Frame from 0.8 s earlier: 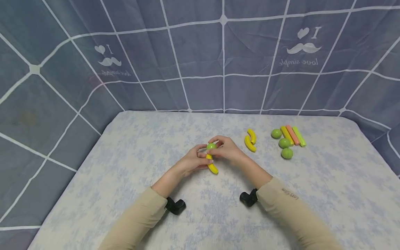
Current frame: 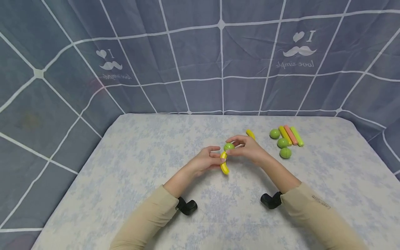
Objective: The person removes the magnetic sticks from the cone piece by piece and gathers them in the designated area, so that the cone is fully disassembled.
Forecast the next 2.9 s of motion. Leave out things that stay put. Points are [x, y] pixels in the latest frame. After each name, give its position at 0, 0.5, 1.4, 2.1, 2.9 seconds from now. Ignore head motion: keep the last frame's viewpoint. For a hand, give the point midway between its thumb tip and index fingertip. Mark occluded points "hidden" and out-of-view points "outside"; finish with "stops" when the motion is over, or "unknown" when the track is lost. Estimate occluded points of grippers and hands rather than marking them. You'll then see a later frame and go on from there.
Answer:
green magnetic ball: [229, 148] [233, 148] [267, 143] [282, 150] [290, 163]
curved yellow magnetic stick: [224, 164] [227, 164] [226, 163] [234, 153] [240, 152]
left hand: [221, 154] [227, 159] [227, 157] [233, 147] [239, 146]
right hand: [225, 147] [230, 148] [262, 143] [279, 150] [285, 165]

